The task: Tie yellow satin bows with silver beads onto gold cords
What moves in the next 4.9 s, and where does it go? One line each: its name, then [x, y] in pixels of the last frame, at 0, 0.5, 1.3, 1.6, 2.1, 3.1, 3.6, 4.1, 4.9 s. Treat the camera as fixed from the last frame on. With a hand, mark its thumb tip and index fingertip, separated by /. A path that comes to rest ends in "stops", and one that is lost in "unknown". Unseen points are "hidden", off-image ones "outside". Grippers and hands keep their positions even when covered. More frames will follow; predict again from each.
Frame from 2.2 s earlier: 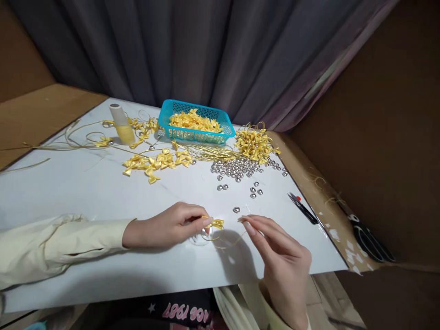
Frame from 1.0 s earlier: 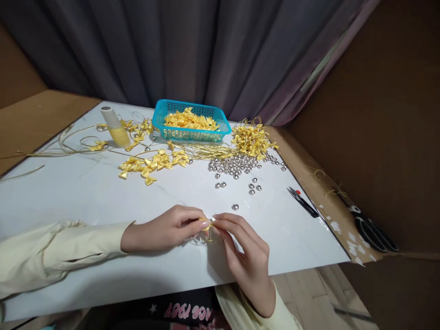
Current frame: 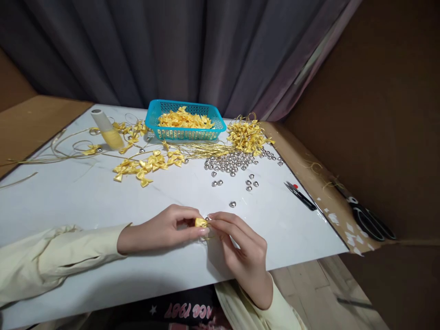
yellow satin bow with silver bead and gold cord loop: [203, 225] [204, 226] [205, 212] [199, 197] [201, 196] [209, 213] [210, 214] [210, 218] [211, 223]
sewing needle with thread: hidden hidden [238, 217] [238, 231] [229, 227] [214, 221] [213, 226] hidden hidden
left hand: [207, 230]/[196, 238] [207, 223]/[203, 239] [202, 210]/[194, 228] [196, 195]/[188, 213] [198, 194]/[190, 212] [205, 209]/[196, 225] [206, 210]/[196, 227] [208, 215]/[193, 232] [208, 220]/[204, 237]
right hand: [223, 229]/[207, 226] [226, 229]/[207, 227] [238, 233]/[232, 230] [244, 248]/[244, 249] [213, 265]/[205, 264] [223, 228]/[212, 227] [223, 229]/[214, 231] [227, 220]/[221, 228] [220, 218]/[216, 224]

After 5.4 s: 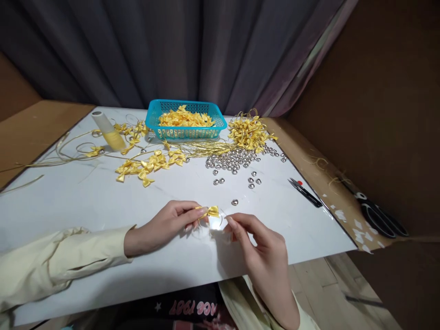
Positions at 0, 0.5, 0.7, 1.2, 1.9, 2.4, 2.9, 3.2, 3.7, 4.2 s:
sewing needle with thread: [224, 218] [214, 224] stops
right hand: [233, 222]/[225, 226] [224, 227]/[216, 234] [224, 226]/[216, 233] [224, 225]/[217, 234] [226, 224]/[218, 231] [225, 225]/[217, 232] [222, 224]/[215, 232] [219, 223]/[214, 231] [221, 223]/[216, 233] [227, 227]/[217, 236]

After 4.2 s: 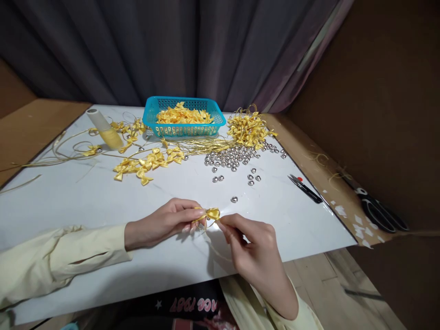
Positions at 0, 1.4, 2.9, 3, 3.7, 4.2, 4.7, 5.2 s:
yellow satin bow with silver bead and gold cord loop: [209, 215] [208, 211] hidden hidden [207, 222] stops
left hand: [206, 212]/[201, 226] [205, 208]/[199, 224] [202, 224]/[197, 237] [202, 224]/[199, 237] [205, 223]/[196, 236] stops
right hand: [226, 225]/[216, 233] [221, 215]/[210, 222] [199, 215]/[212, 228] [200, 215]/[212, 229] [372, 161]/[348, 226] [281, 183]/[304, 221] [233, 210]/[224, 197] [208, 224]/[209, 223]

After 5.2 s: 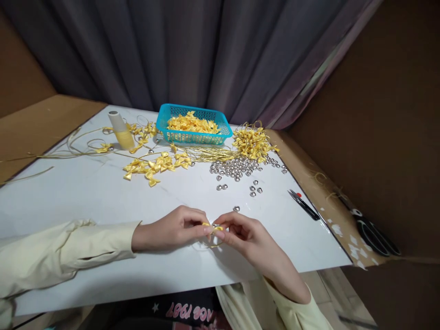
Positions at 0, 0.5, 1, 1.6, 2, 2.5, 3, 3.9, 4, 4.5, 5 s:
yellow satin bow with silver bead and gold cord loop: [214, 228] [214, 229] [213, 227] [213, 227] [213, 227] [215, 226] [214, 223] [212, 218] stops
sewing needle with thread: hidden hidden hidden hidden hidden hidden hidden [243, 216] [248, 217] [275, 208] [212, 230]
left hand: [213, 228]/[203, 242] [212, 231]/[207, 243] [213, 234]/[205, 242] [213, 232]/[205, 241] [213, 232]/[207, 241] [216, 228]/[208, 242] [213, 223]/[204, 235] [210, 219]/[198, 233] [210, 219]/[199, 234] [211, 217]/[201, 234] [211, 216]/[200, 235]
right hand: [214, 230]/[214, 229] [215, 231]/[215, 227] [214, 230]/[213, 230] [214, 229]/[214, 229] [214, 230]/[214, 230] [216, 228]/[216, 221] [261, 216]/[259, 195] [259, 210]/[260, 201] [267, 209]/[267, 200] [267, 216]/[262, 219] [218, 235]/[209, 241]

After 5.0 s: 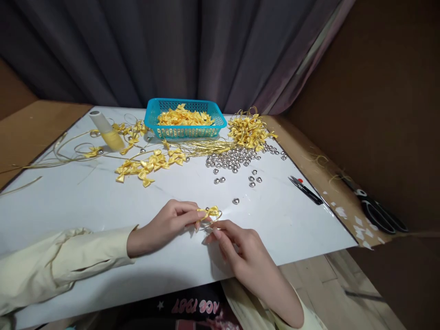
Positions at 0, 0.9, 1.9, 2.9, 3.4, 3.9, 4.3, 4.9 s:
yellow satin bow with silver bead and gold cord loop: [210, 213] [209, 211] [207, 209] [208, 201] stops
sewing needle with thread: [210, 226] [210, 224] [210, 219] [207, 213] [206, 210] [206, 209] hidden hidden
left hand: [207, 212]/[197, 232] [205, 209]/[202, 222] [204, 208]/[205, 213] [204, 202]/[202, 218] [205, 200]/[202, 216] [203, 199]/[203, 216] [204, 198]/[201, 217] [203, 200]/[201, 220]
right hand: [216, 231]/[207, 237] [216, 228]/[207, 242] [214, 225]/[206, 240] [208, 223]/[200, 229] [209, 221]/[199, 225] [209, 219]/[201, 224] [210, 219]/[199, 222] [207, 215]/[198, 222]

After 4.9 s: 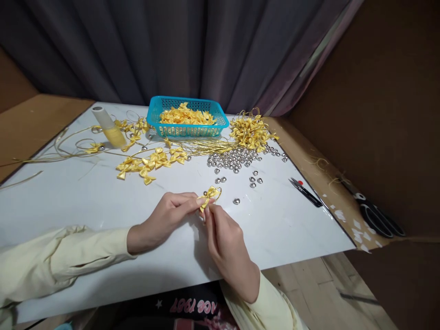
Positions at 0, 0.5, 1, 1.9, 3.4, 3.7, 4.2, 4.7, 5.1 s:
yellow satin bow with silver bead and gold cord loop: [209, 197] [211, 198] [212, 200] [211, 230] [213, 225] [213, 231] [214, 236] stops
left hand: [205, 199]/[203, 219] [206, 201]/[199, 223] [207, 202]/[201, 222] [211, 223]/[211, 241] [212, 223]/[196, 239] [213, 227]/[197, 243] [213, 233]/[202, 250] [211, 234]/[194, 245] [211, 234]/[198, 248]
right hand: [209, 215]/[200, 221] [214, 219]/[202, 218] [212, 215]/[208, 218] [212, 218]/[209, 205] [226, 198]/[221, 202] [231, 212]/[219, 210] [219, 230]/[206, 238] [229, 222]/[219, 237] [270, 197]/[260, 207]

